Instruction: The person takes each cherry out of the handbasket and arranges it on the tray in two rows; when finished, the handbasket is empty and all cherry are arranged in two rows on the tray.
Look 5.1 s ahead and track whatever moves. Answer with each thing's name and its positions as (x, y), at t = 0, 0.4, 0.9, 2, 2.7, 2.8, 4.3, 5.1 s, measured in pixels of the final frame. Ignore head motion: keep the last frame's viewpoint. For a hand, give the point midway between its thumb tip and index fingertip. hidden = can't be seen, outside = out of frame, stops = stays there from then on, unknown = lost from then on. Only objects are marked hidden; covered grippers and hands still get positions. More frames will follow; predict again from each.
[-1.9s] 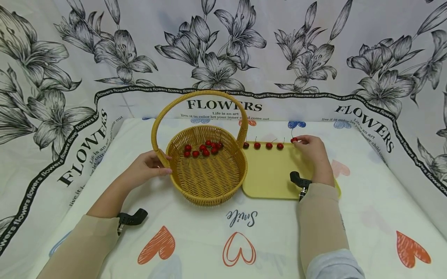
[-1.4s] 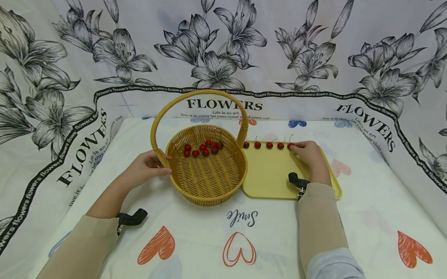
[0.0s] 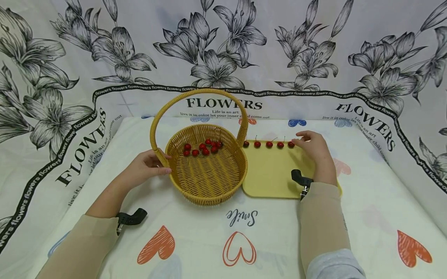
red cherry: (186, 153) (186, 153) (186, 153) (185, 153) (182, 154) (183, 154) (301, 147) (301, 145)
right hand: (291, 137) (282, 123) (251, 128) (178, 149) (179, 157) (179, 157) (299, 150) (301, 144)

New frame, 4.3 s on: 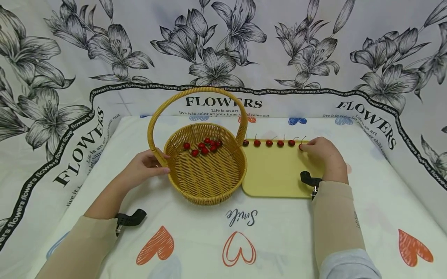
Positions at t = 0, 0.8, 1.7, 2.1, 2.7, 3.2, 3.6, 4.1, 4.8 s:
red cherry: (186, 146) (186, 146) (186, 146) (186, 146) (186, 146) (186, 149) (185, 151) (184, 152) (208, 151)
right hand: (299, 149) (301, 143) (282, 119) (244, 136) (178, 136) (185, 154) (182, 153) (178, 155) (203, 154)

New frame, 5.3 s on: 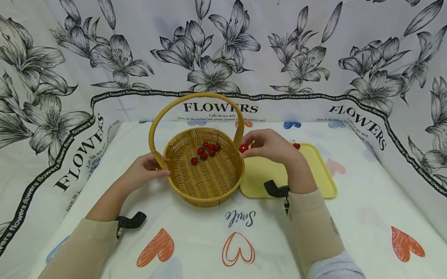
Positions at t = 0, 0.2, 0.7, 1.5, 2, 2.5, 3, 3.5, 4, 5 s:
red cherry: (244, 148) (258, 144) (297, 133) (309, 146) stops
right hand: (237, 152) (252, 146) (290, 133) (304, 148) (306, 148) (309, 134) (286, 118) (246, 131) (210, 157) (199, 158)

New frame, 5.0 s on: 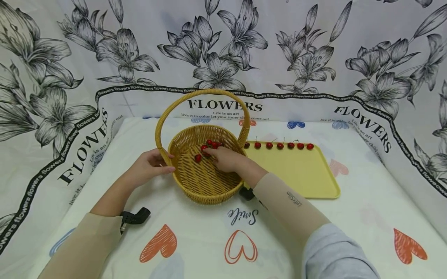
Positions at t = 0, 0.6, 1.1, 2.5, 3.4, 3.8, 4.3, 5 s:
red cherry: (207, 154) (209, 158) (208, 160) (260, 144) (249, 152) stops
right hand: (203, 155) (204, 158) (202, 162) (256, 147) (243, 152) (244, 149) (255, 135) (219, 153)

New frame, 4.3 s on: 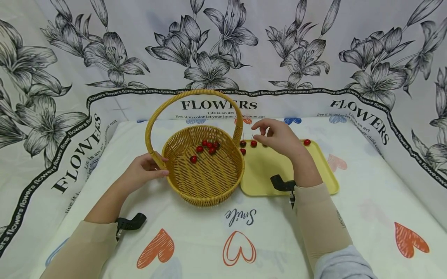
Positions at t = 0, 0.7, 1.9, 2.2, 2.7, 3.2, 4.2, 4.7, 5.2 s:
dark red cherry: (193, 160) (193, 160) (194, 161) (196, 164) (209, 160) (241, 146) (253, 152) stops
right hand: (248, 134) (211, 154) (187, 164) (187, 172) (202, 161) (235, 148) (250, 153) (253, 145) (242, 140)

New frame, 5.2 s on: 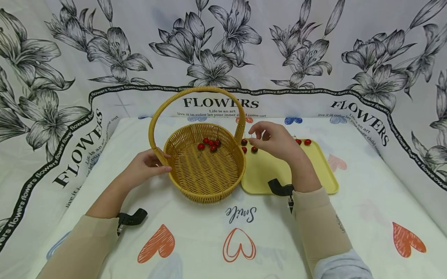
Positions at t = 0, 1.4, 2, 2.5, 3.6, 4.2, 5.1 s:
red cherry: (201, 146) hidden hidden hidden (266, 148) stops
right hand: (245, 138) (192, 153) (190, 152) (198, 151) (260, 147) (261, 154) (261, 137)

